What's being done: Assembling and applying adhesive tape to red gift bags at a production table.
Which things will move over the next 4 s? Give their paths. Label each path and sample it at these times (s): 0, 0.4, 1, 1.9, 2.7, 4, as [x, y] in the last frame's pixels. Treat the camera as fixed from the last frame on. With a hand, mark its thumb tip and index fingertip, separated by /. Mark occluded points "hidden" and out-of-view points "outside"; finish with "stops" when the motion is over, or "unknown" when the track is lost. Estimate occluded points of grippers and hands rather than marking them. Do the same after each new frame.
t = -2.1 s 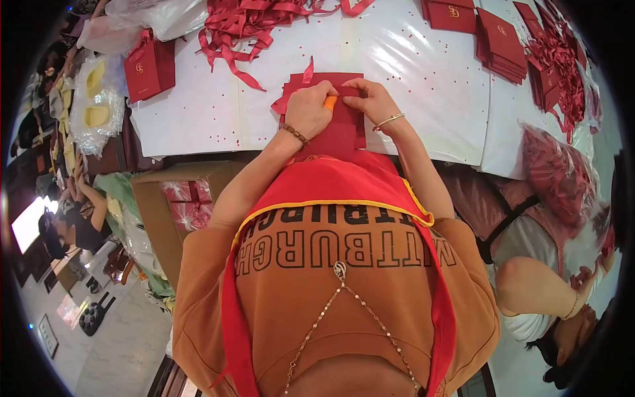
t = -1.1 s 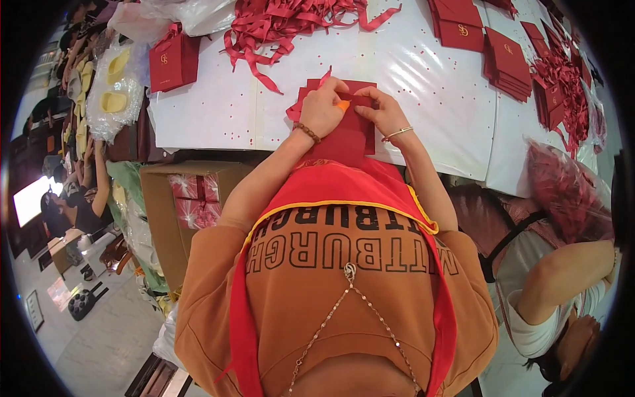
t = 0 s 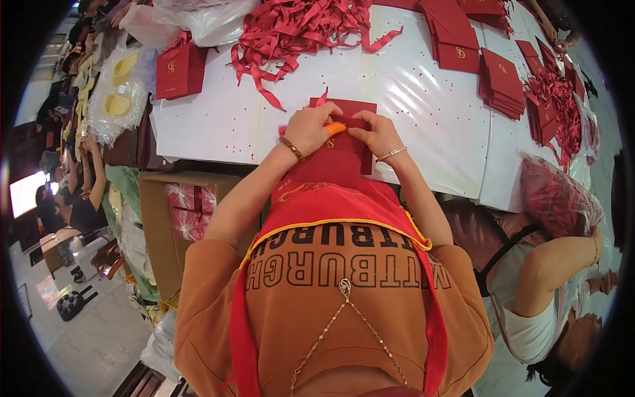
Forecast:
red paper gift bag: [330, 149] [322, 151] [322, 150] [319, 148] [348, 138] [346, 147]
red ribbon: [285, 130] [300, 135] [320, 138] [320, 76] [339, 83] [359, 91]
red ribbon: [266, 92] [266, 92] [266, 92] hidden hidden [279, 93]
left hand: [339, 126]/[337, 114] [332, 118]/[329, 119] [329, 88]/[329, 91] [313, 42]/[321, 46] [288, 96]/[287, 86] [325, 117]/[326, 115]
right hand: [351, 132]/[351, 121] [343, 132]/[342, 120] [350, 128]/[350, 117] [343, 138]/[348, 114] [367, 120]/[380, 102] [339, 122]/[339, 106]

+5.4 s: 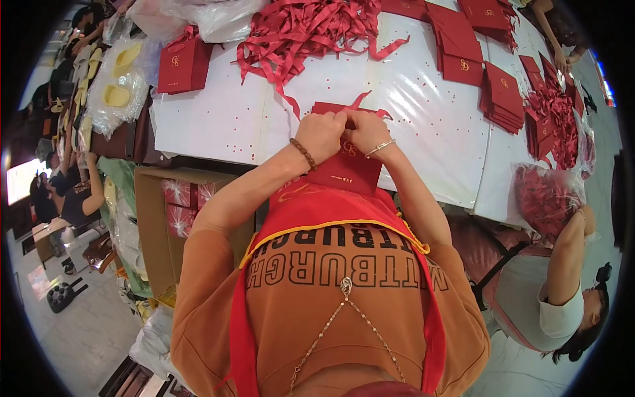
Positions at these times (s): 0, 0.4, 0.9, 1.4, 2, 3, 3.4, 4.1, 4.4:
red paper gift bag: [347, 157] [345, 157] [341, 159] [343, 155] [344, 155] [339, 157] [340, 159] [341, 163] [337, 165]
red ribbon: [362, 100] [361, 100] [342, 108] [349, 102] [354, 100] [367, 113] stops
red ribbon: [289, 101] [278, 93] [306, 128] [307, 130] [297, 131] [300, 132] stops
left hand: [334, 130]/[336, 122] [330, 122]/[326, 111] [328, 123]/[328, 128] [305, 73]/[305, 70] [288, 100]/[282, 101] [347, 128]/[347, 121] [348, 131]/[348, 128] [349, 140]/[354, 135] [345, 135]/[347, 131]
right hand: [343, 131]/[340, 121] [338, 132]/[339, 121] [336, 137]/[339, 128] [343, 129]/[343, 122] [341, 128]/[344, 119] [359, 137]/[364, 124] [359, 137]/[363, 123] [358, 140]/[361, 127] [354, 139]/[358, 127]

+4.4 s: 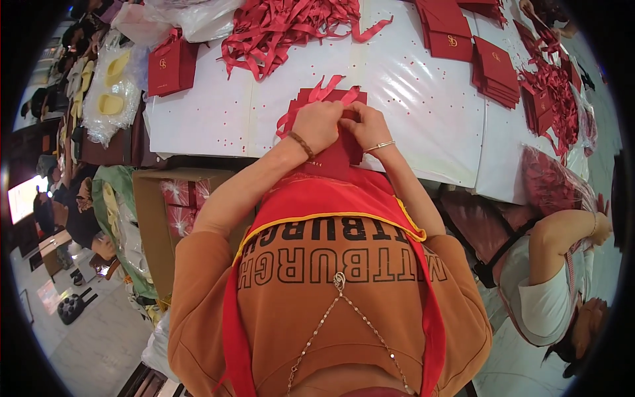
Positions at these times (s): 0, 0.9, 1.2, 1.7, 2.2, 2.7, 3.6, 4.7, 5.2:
red paper gift bag: [327, 149] [305, 149] [305, 145] [304, 146] [302, 144] [303, 138] [303, 138] [200, 126] [200, 126]
red paper gift bag: hidden hidden hidden hidden hidden hidden [356, 102] [320, 125] [317, 130]
red ribbon: [349, 95] [334, 97] [339, 96] [339, 97] [337, 96] [338, 94] [340, 93] hidden [238, 87]
red ribbon: [285, 123] [294, 152] [296, 150] [295, 154] [303, 144] [304, 131] [304, 80] [214, 82] [214, 82]
red ribbon: hidden hidden hidden hidden hidden hidden hidden [267, 67] [318, 100]
left hand: [333, 118]/[335, 114] [322, 110]/[316, 113] [328, 108]/[325, 109] [325, 107]/[322, 110] [318, 89]/[318, 96] [308, 87]/[308, 82] [303, 54]/[309, 58] [256, 74]/[252, 68] [310, 117]/[314, 111]
right hand: [343, 121]/[346, 110] [331, 125]/[331, 115] [334, 125]/[335, 114] [330, 125]/[332, 116] [332, 123]/[334, 117] [334, 124]/[338, 118] [330, 131]/[334, 106] [333, 118]/[333, 113] [322, 88]/[319, 82]

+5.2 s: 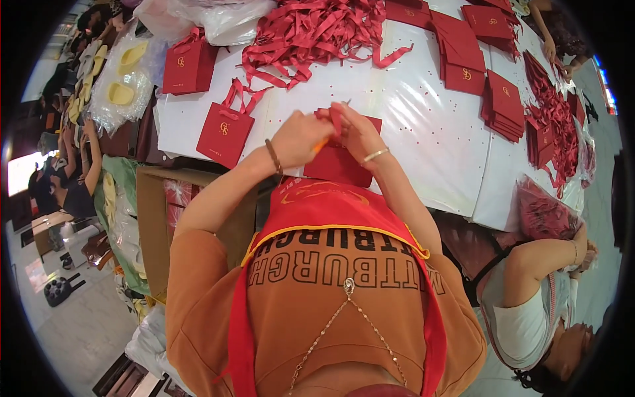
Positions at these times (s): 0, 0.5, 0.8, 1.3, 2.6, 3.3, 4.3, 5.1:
red ribbon: [335, 121] [308, 143] [296, 156] [292, 160] hidden hidden [295, 126] [335, 118]
left hand: [326, 137]/[330, 132] [324, 107]/[332, 123] [275, 83]/[289, 79] [316, 127]/[318, 126] [328, 121]/[326, 120] [332, 128]/[331, 124] [335, 133]/[336, 127] [334, 131]/[330, 120]
right hand: [341, 111]/[337, 103] [325, 124]/[333, 102] [338, 116]/[345, 97] [333, 134]/[340, 124] [343, 131]/[343, 119] [342, 131]/[343, 119] [340, 133]/[341, 128] [342, 135]/[340, 120]

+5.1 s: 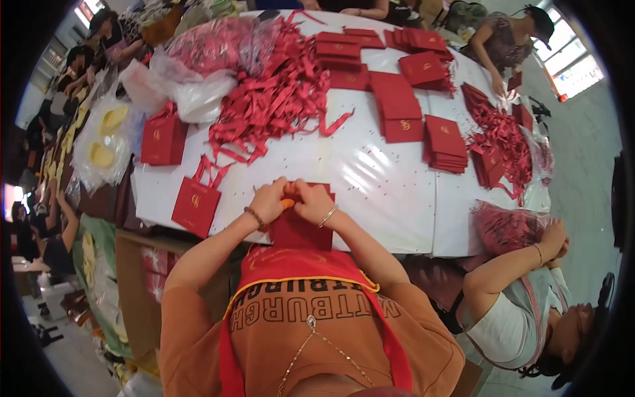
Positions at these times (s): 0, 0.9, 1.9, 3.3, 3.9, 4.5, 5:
red ribbon: [291, 189] [274, 206] [253, 195] [277, 214] [252, 194] [265, 203] [263, 206]
left hand: [291, 201]/[287, 191] [294, 178]/[294, 185] [216, 208]/[222, 198] [294, 186]/[297, 182] [237, 143]/[239, 149] [304, 198]/[304, 195] [304, 196]/[304, 194]
right hand: [298, 203]/[295, 190] [291, 212]/[288, 203] [298, 199]/[299, 188] [326, 204]/[332, 191] [319, 203]/[323, 193] [314, 203]/[317, 192] [314, 203]/[314, 190]

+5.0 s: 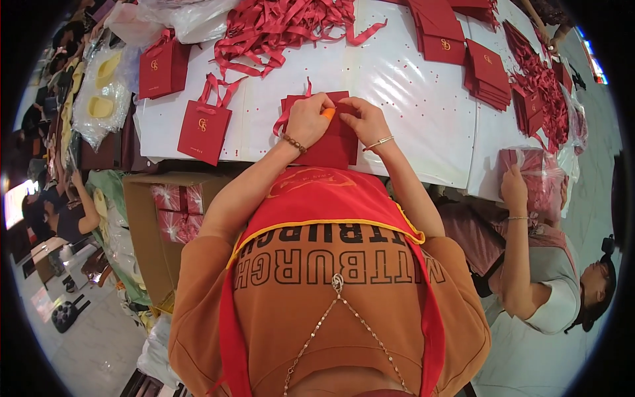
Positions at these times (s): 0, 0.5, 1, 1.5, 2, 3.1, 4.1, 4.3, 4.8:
red paper gift bag: [325, 139] [324, 140] [320, 138] [314, 139] [316, 136] [337, 132] [329, 123] [328, 124] [330, 129]
red ribbon: [282, 121] [281, 122] [285, 114] [288, 147] [300, 140] [362, 84] [332, 77] [333, 78] [327, 76]
red ribbon: hidden hidden hidden hidden hidden hidden [271, 81] [250, 89] [247, 114]
left hand: [330, 108]/[330, 106] [330, 111]/[333, 100] [337, 107]/[338, 99] [324, 102]/[321, 106] [334, 80]/[330, 87] [317, 102]/[314, 92] [251, 128]/[252, 125] [211, 118]/[221, 107] [217, 93]/[224, 71]
right hand: [342, 117]/[342, 103] [342, 116]/[342, 104] [345, 114]/[346, 101] [336, 120]/[338, 108] [337, 121]/[339, 111] [369, 99]/[367, 86] [315, 157]/[311, 137] [317, 161]/[310, 139] [332, 106]/[329, 95]

